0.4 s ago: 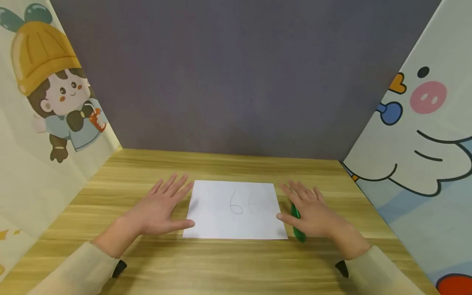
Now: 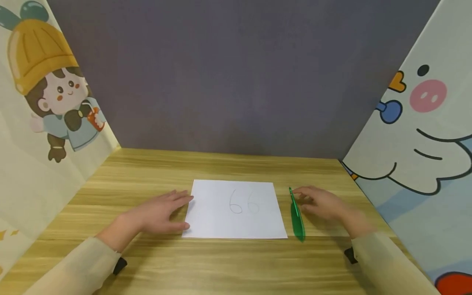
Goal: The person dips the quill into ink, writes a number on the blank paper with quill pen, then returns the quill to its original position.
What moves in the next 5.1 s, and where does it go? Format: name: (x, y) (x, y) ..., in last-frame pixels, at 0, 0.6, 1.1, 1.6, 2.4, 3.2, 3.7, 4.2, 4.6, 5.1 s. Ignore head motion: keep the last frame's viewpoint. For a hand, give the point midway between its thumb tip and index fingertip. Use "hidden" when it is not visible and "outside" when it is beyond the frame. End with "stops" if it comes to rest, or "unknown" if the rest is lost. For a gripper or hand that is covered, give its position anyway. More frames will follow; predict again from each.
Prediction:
green quill pen: (296, 214) (295, 215) (291, 211) (288, 205) (282, 186) (281, 178) (286, 175) (297, 178) (282, 173) (259, 172)
right hand: (298, 201) (297, 202) (302, 204) (303, 205) (296, 196) (289, 192) (283, 192) (276, 187) (263, 182) (241, 179)

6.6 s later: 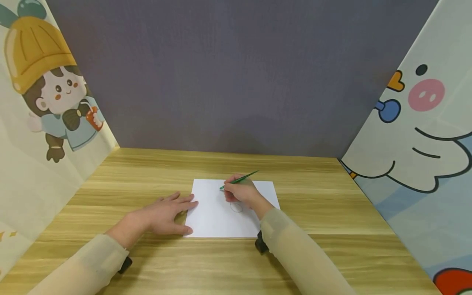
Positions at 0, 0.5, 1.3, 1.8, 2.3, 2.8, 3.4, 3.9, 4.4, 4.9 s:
green quill pen: (239, 180) (240, 179) (237, 183) (236, 186) (237, 191) (241, 193) (248, 190) (244, 187) (239, 186) (238, 186)
right hand: (225, 188) (227, 187) (223, 192) (220, 198) (220, 205) (225, 209) (231, 205) (228, 200) (222, 199) (220, 197)

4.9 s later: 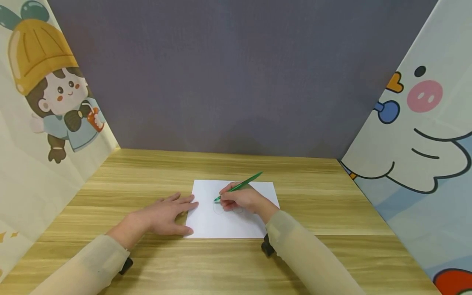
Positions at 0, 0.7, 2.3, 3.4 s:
green quill pen: (238, 187) (258, 179) (317, 193) (301, 208)
right hand: (221, 198) (240, 192) (305, 186) (302, 200)

